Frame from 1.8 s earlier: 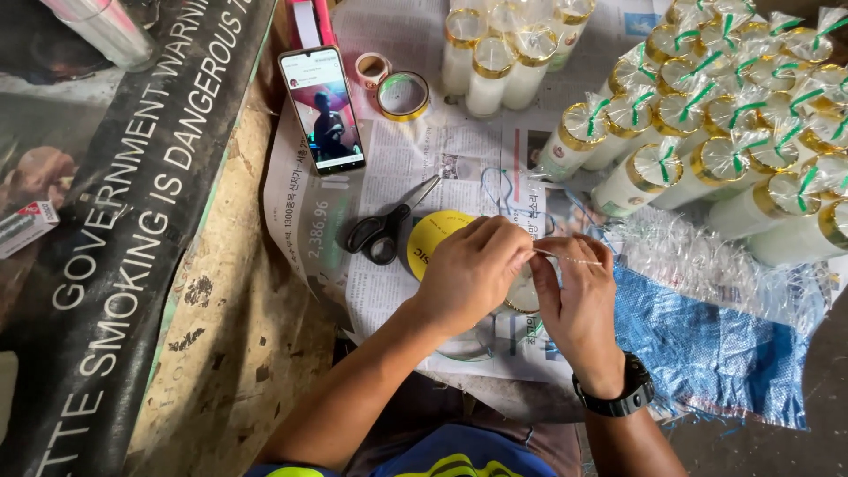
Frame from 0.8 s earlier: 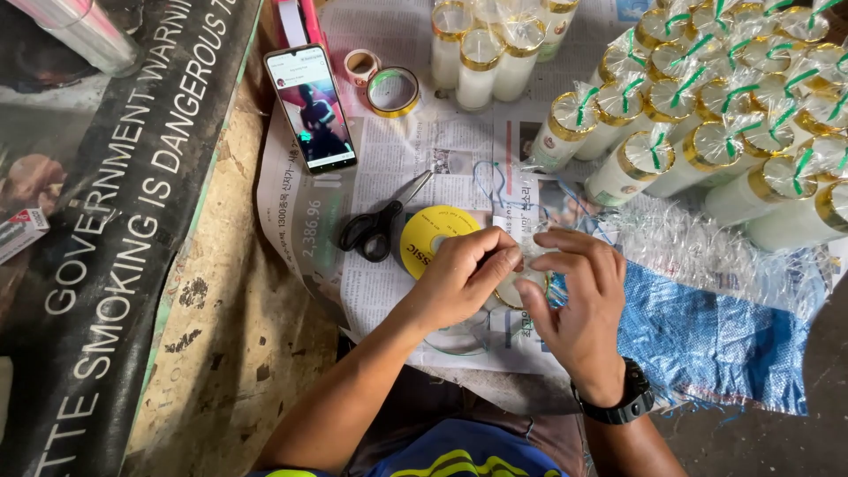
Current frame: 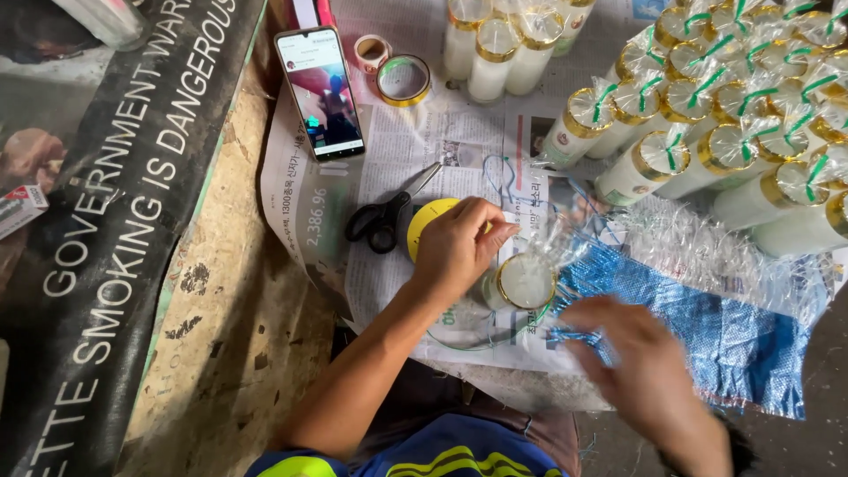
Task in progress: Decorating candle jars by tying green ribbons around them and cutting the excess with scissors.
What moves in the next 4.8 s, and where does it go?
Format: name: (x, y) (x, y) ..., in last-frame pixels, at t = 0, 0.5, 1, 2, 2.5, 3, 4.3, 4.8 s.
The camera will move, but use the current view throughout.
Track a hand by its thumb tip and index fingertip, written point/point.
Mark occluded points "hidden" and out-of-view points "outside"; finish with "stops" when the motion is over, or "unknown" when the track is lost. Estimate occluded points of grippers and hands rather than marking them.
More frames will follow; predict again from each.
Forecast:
wrapped white candle jar with gold rim: (521, 282) (524, 280) (524, 282) (543, 299) (541, 289) (538, 290) (521, 290) (521, 290)
left hand: (512, 225)/(495, 219) (500, 248)/(508, 244) (533, 251)/(532, 259) (556, 268)/(564, 275) (552, 250)/(548, 251) (548, 255)/(545, 270) (373, 214)/(359, 205) (326, 154)/(300, 158)
right hand: (586, 349)/(583, 336) (660, 328)/(634, 305) (543, 317)/(526, 300) (552, 267)/(547, 279) (562, 266)/(557, 269) (555, 271)/(555, 266) (591, 299)/(585, 295) (592, 312)/(582, 299)

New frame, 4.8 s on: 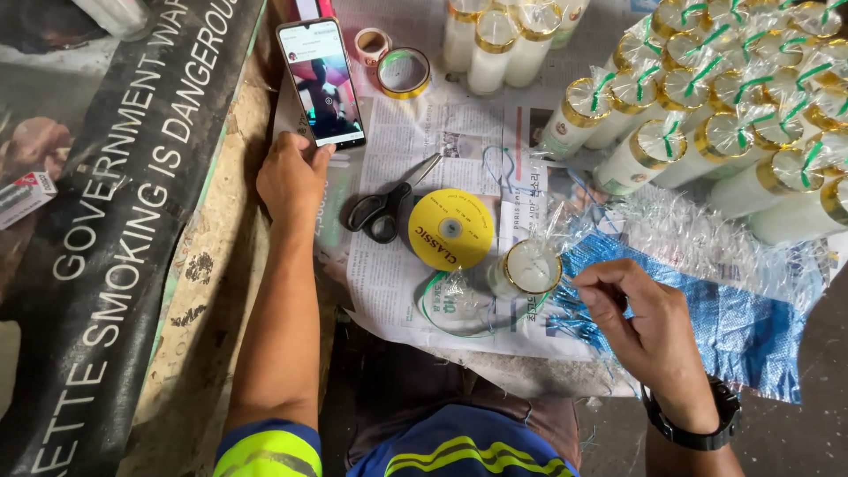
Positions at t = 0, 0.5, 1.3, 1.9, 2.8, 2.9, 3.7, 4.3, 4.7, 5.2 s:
black-handled scissors: (394, 201) (394, 201) (394, 201) (394, 201) (394, 201) (394, 201) (394, 201) (395, 190) (419, 254) (472, 246)
left hand: (329, 145)/(303, 148) (395, 208)/(374, 195) (322, 120)/(311, 138) (306, 103)/(307, 129) (332, 152)/(309, 140) (331, 145)/(304, 132) (401, 237)/(384, 205) (370, 206)/(379, 180) (408, 293)/(425, 262) (423, 261)/(465, 223)
right hand: (590, 293)/(580, 280) (523, 244)/(518, 224) (527, 237)/(526, 247) (525, 241)/(525, 247) (526, 237)/(526, 245) (526, 237)/(527, 245) (556, 262)/(551, 261) (566, 253)/(562, 254) (567, 243)/(564, 248) (560, 242)/(558, 241)

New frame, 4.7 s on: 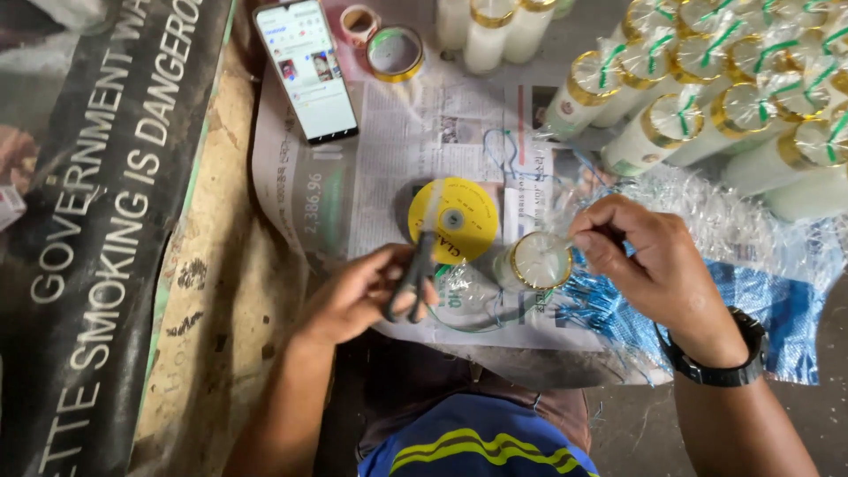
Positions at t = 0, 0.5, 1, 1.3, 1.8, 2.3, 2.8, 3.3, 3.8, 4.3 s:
black-handled scissors: (420, 258) (476, 243) (392, 211) (410, 193) (390, 198) stops
green ribbon: (466, 318) (466, 318) (466, 318) (466, 318) (535, 288) (573, 270) (585, 247) (575, 142) (550, 222) (552, 263)
left hand: (410, 296)/(427, 261) (425, 259)/(467, 217) (363, 227)/(365, 214) (391, 228)/(385, 222) (505, 285)/(504, 281) (582, 279)/(579, 260) (586, 247)/(583, 239) (562, 140)/(554, 144) (537, 214)/(535, 217) (543, 263)/(551, 247)
right hand: (578, 236)/(575, 241) (571, 236)/(568, 234) (686, 230)/(692, 199) (555, 302)/(547, 301) (609, 305)/(604, 289) (601, 280)/(600, 264) (601, 262)/(607, 243) (591, 151)/(588, 143) (579, 238)/(571, 238) (562, 265)/(555, 263)

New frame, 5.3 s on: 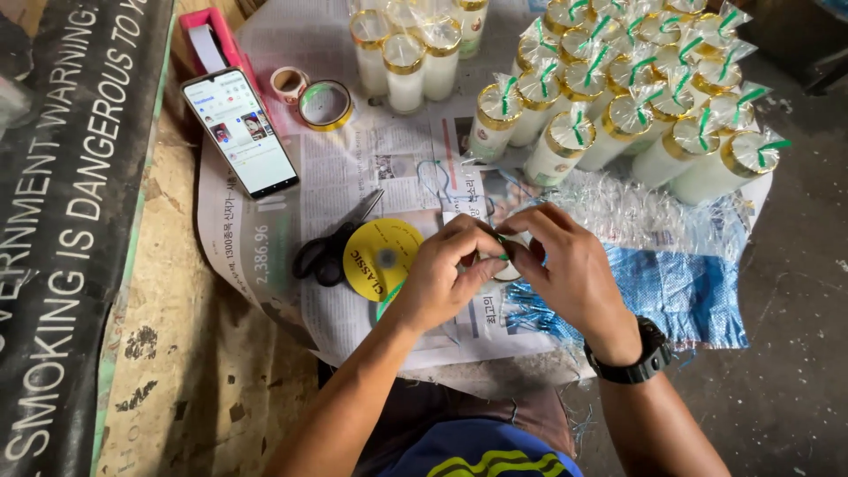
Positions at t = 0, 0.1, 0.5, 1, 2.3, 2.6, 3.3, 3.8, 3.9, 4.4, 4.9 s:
black-handled scissors: (337, 242) (337, 242) (337, 242) (337, 242) (337, 242) (337, 242) (337, 242) (340, 240) (329, 242) (444, 307) (478, 322)
wrapped white candle jar with gold rim: (504, 262) (504, 262) (504, 262) (504, 262) (500, 257) (519, 250) (525, 256) (529, 251) (526, 239) stops
green ribbon: (504, 245) (499, 242) (511, 234) (508, 240) (499, 269) (520, 262) (498, 284) (493, 279) (493, 279) (493, 279) (519, 255)
left hand: (503, 258)/(501, 254) (499, 244)/(495, 242) (503, 224)/(499, 223) (491, 237)/(492, 245) (501, 277)/(490, 276) (518, 278)/(499, 298) (374, 261)/(367, 243) (326, 268)/(325, 241) (327, 275)/(333, 249) (444, 357)/(462, 322) (483, 380)/(483, 339)
right hand: (510, 245)/(507, 235) (507, 239)/(507, 235) (524, 235)/(518, 236) (529, 238)/(522, 236) (510, 236)/(497, 236) (531, 221)/(516, 224) (538, 221)/(526, 244) (543, 257)/(565, 248) (534, 275)/(568, 251) (538, 275)/(565, 243) (567, 240)/(564, 242)

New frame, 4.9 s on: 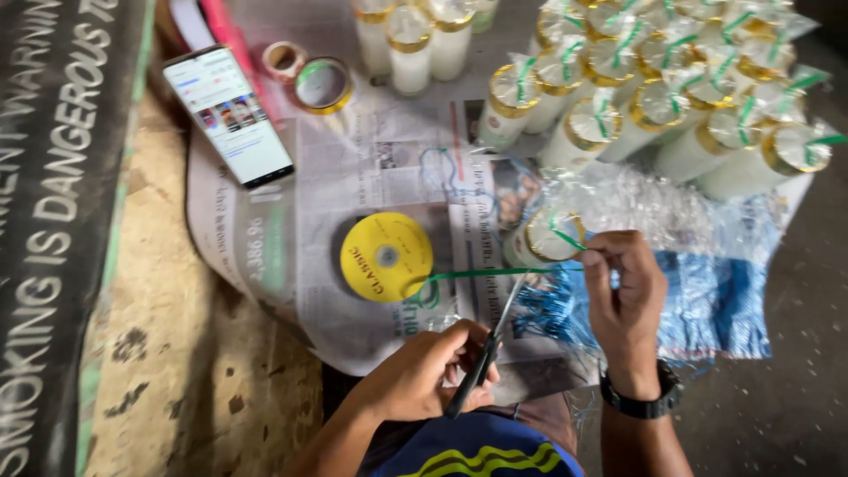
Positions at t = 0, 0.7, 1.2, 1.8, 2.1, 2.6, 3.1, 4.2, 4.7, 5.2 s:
black-handled scissors: (489, 348) (547, 312) (536, 309) (485, 242) (492, 237) (336, 207) (348, 211) (348, 207) (333, 216) (325, 223)
wrapped white candle jar with gold rim: (546, 241) (546, 241) (546, 241) (546, 241) (546, 241) (536, 248) outside hidden hidden hidden
wrapped white candle jar with gold rim: (484, 12) (484, 12) (484, 12) (484, 12) (484, 12) (484, 12) (484, 12) hidden (534, 340) (529, 322)
green ribbon: (537, 270) (567, 284) (563, 294) (500, 285) stops
left hand: (491, 400)/(493, 355) (546, 362)/(547, 318) (527, 349)/(535, 307) (428, 255)/(454, 225) (437, 244)/(451, 232) (365, 234)/(328, 192) (355, 243)/(333, 195) (363, 229)/(332, 198) (324, 247)/(315, 221) (423, 298)/(424, 249)
right hand: (591, 251)/(586, 252) (602, 258)/(590, 265) (599, 252)/(591, 261) (554, 203)/(560, 200) (571, 197)/(570, 199) (533, 266)/(522, 205) outside unknown

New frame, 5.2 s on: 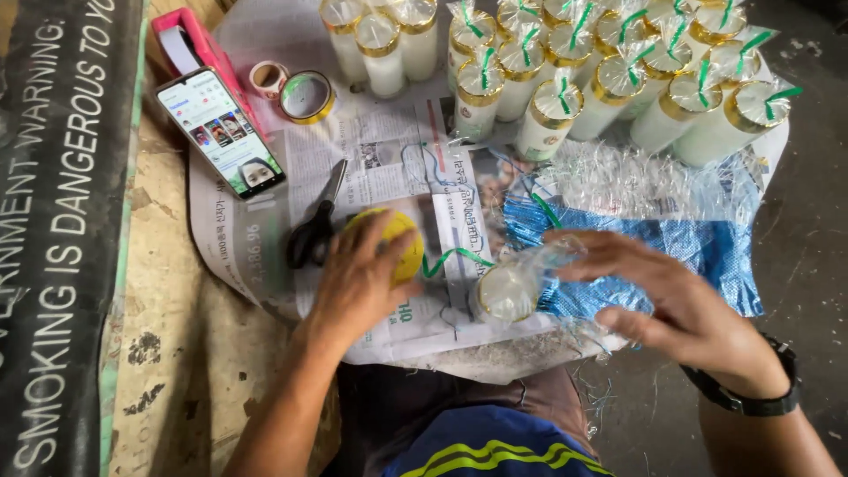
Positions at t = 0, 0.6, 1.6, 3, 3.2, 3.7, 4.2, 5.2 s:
left hand: (411, 283)/(406, 236) (423, 181)/(422, 180) (487, 185)/(509, 185) (493, 294)/(480, 280) (498, 299)/(487, 279) (495, 302)/(491, 291) (492, 292)/(485, 284) (497, 262)/(470, 264)
right hand: (601, 312)/(560, 277) (587, 275)/(573, 247) (497, 146)/(503, 153) (522, 288)/(512, 280) (525, 297)/(519, 272) (526, 306)/(516, 277) (506, 307)/(507, 271) (503, 281)/(494, 276)

